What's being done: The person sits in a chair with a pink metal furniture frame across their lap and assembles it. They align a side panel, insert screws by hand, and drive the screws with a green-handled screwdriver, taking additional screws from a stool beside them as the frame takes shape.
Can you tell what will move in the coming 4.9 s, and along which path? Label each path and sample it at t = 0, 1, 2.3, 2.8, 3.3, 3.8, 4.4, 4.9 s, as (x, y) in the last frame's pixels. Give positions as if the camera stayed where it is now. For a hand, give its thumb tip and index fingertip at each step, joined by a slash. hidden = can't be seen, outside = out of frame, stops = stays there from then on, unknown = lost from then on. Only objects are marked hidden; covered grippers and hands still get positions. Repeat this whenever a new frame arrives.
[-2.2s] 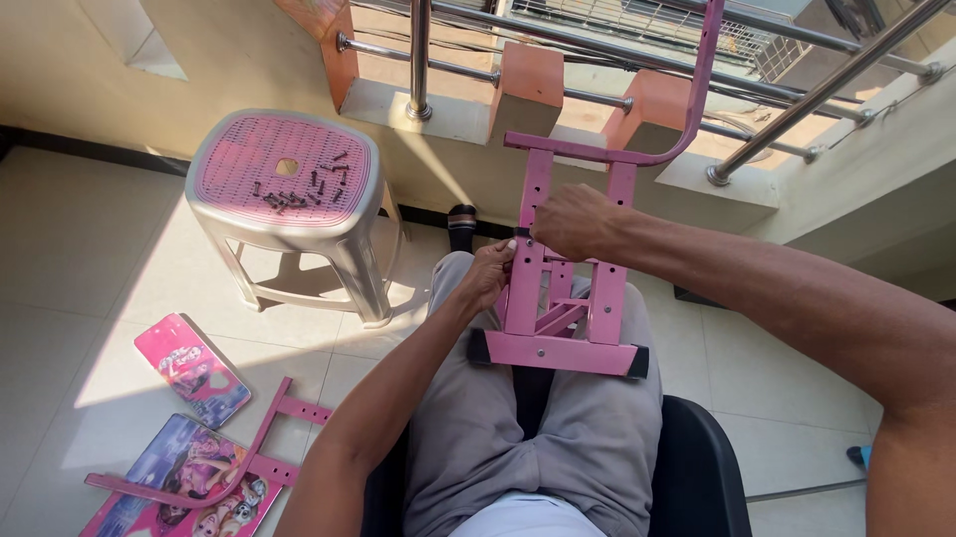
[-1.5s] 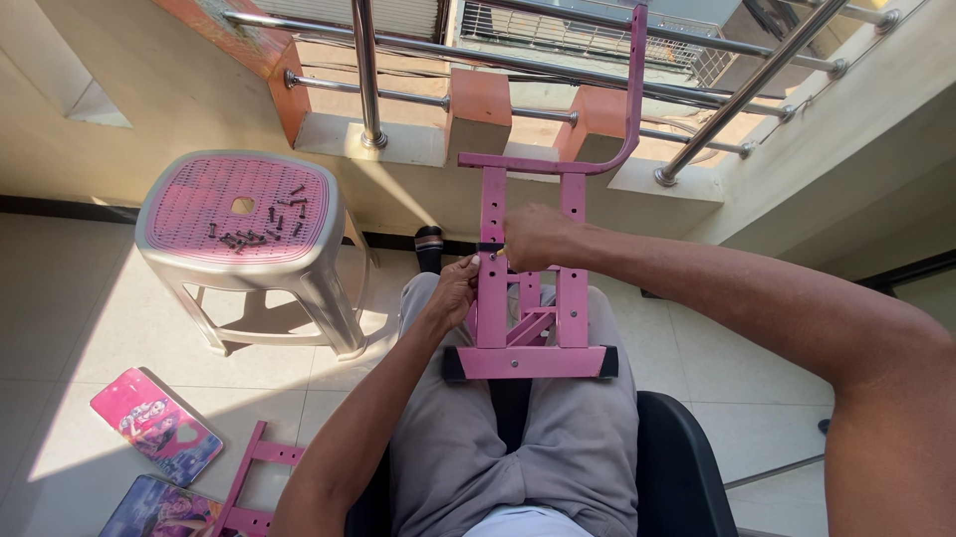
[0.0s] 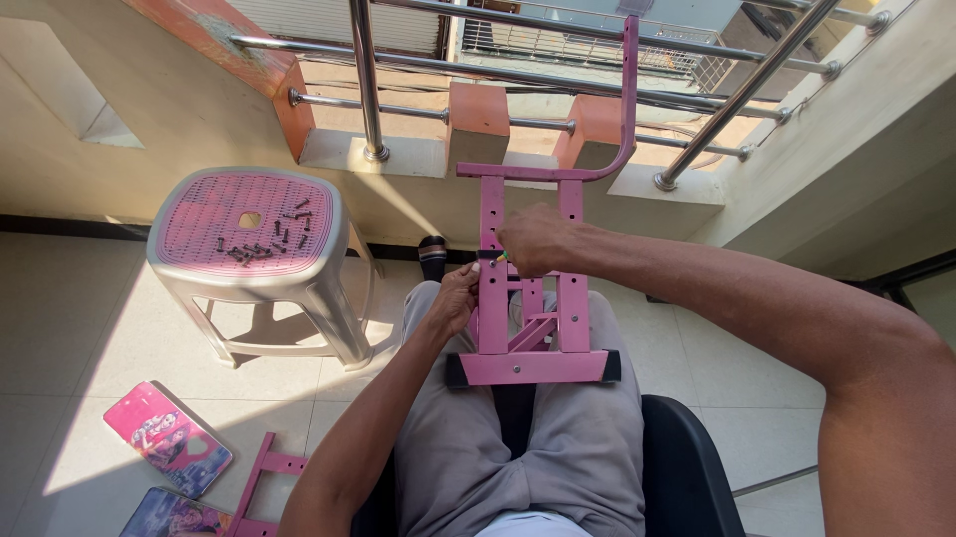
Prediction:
right hand: (533, 264)/(530, 259) (512, 253)/(540, 266) (514, 248)/(538, 256) (527, 260)/(527, 252) (515, 260)/(529, 257) stops

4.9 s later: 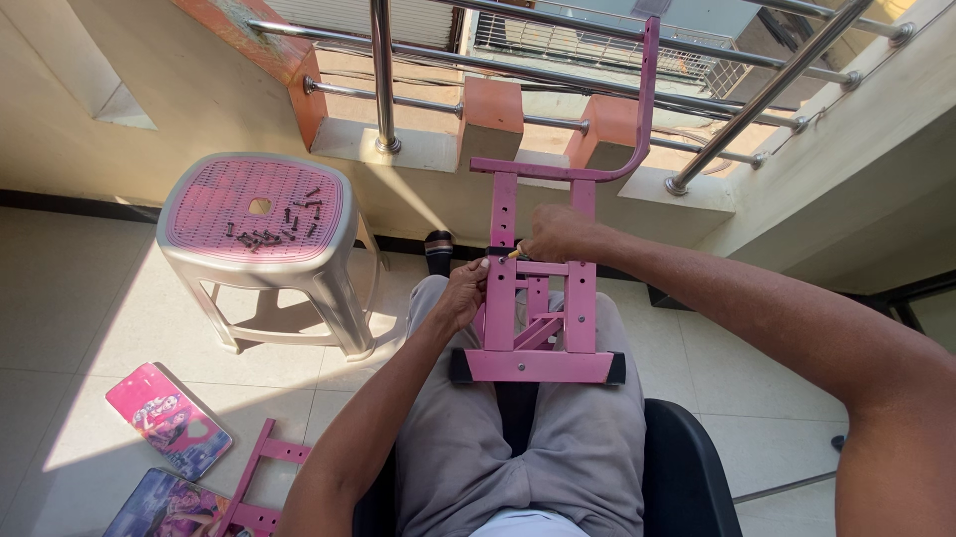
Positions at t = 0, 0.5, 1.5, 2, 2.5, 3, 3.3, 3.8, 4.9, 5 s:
green-handled screwdriver: (518, 251) (518, 247) (517, 252) (510, 255) (524, 253) (514, 254) (523, 236) (529, 234) (520, 252) (522, 254)
right hand: (522, 249)/(552, 257) (532, 258)/(540, 256) (521, 253)/(543, 258) (532, 258)/(544, 264) (513, 269)/(549, 263) (539, 256)/(545, 267) (531, 256)/(546, 259) (528, 257)/(536, 244) (526, 256)/(535, 241) (535, 255)/(547, 265)

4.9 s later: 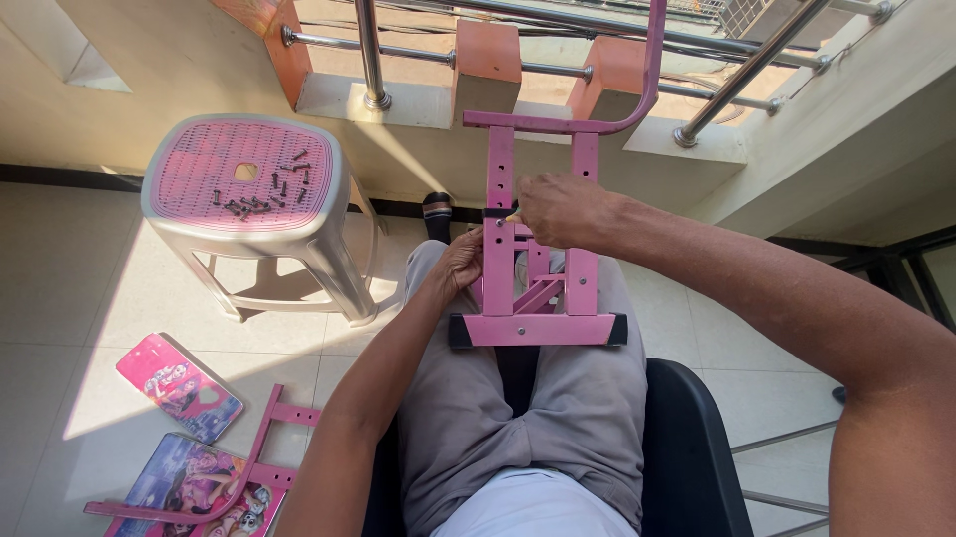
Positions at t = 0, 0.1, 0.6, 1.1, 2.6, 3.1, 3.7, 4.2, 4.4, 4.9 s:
right hand: (522, 220)/(532, 204) (532, 219)/(545, 230) (534, 222)/(542, 225) (518, 232)/(518, 218) (513, 222)/(540, 230) (530, 232)/(530, 212) (531, 222)/(525, 206) (554, 231)/(562, 240) (547, 226)/(553, 223) (533, 222)/(529, 204)

